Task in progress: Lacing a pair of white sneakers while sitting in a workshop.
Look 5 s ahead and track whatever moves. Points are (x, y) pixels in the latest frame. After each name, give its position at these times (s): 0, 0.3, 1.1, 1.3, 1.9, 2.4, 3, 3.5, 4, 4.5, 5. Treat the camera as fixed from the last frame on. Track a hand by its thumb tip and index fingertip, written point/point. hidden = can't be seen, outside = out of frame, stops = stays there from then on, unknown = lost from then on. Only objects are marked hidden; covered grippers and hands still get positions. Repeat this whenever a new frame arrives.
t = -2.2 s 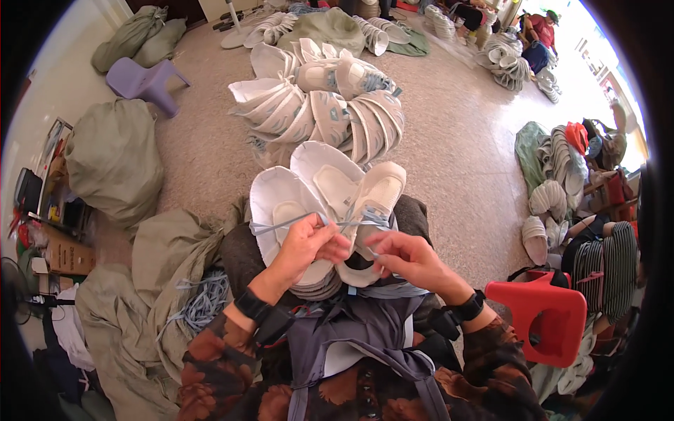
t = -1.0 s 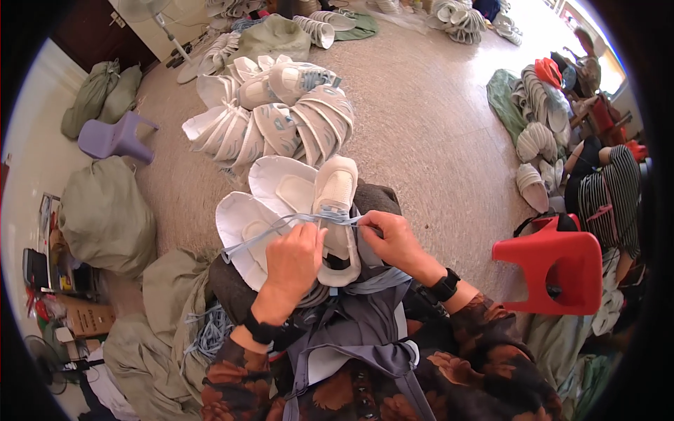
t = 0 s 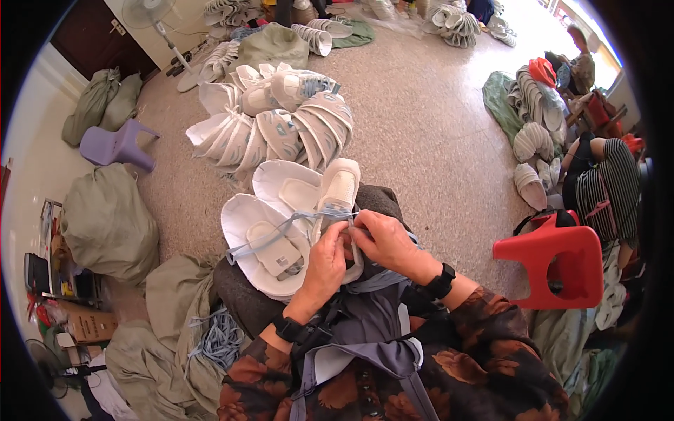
left hand: (344, 236)/(348, 223) (341, 236)/(345, 235) (330, 236)/(330, 228) (326, 232)/(324, 230) (272, 244)/(272, 242) (170, 330)/(170, 332) (334, 244)/(330, 230) (338, 236)/(334, 231) (338, 238)/(333, 233) (334, 248)/(328, 245) (338, 244)/(334, 237)
right hand: (355, 232)/(360, 226) (355, 235)/(360, 223) (351, 240)/(355, 236) (354, 237)/(355, 232) (350, 244)/(354, 233) (349, 245)/(349, 226) (351, 230)/(354, 220) (352, 202)/(349, 210) (349, 233)/(349, 224) (361, 221)/(356, 214) (359, 224)/(363, 227)

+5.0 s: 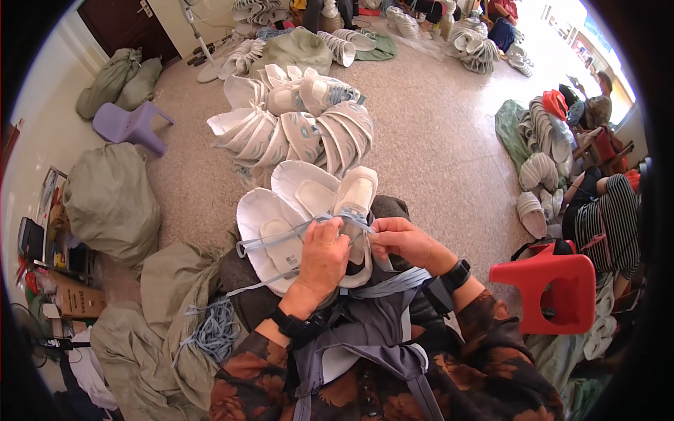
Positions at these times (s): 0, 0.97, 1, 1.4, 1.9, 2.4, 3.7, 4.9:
left hand: (349, 247)/(347, 241) (338, 245)/(335, 242) (330, 247)/(327, 244) (334, 249)/(324, 235) (341, 225)/(331, 215) (335, 222)/(328, 219) (338, 218)/(344, 204) (321, 209)/(322, 202)
right hand: (373, 230)/(376, 234) (363, 247)/(372, 234) (364, 247)/(372, 232) (364, 245)/(369, 227) (367, 230)/(368, 215) (342, 229)/(344, 224) (369, 229)/(369, 218) (416, 253)/(425, 255)

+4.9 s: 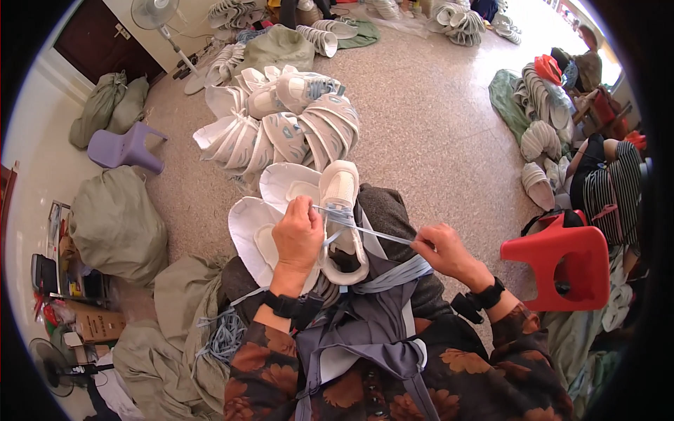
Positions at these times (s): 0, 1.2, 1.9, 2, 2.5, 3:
left hand: (311, 210)/(311, 204) (331, 219)/(314, 224) (327, 226)/(320, 221) (322, 233)/(316, 225) (254, 282)/(239, 269) (261, 282)/(245, 269)
right hand: (414, 244)/(424, 246) (355, 242)/(364, 230) (394, 244)/(398, 240) (394, 236)/(396, 221) (381, 228)/(386, 199) (380, 226)/(388, 198)

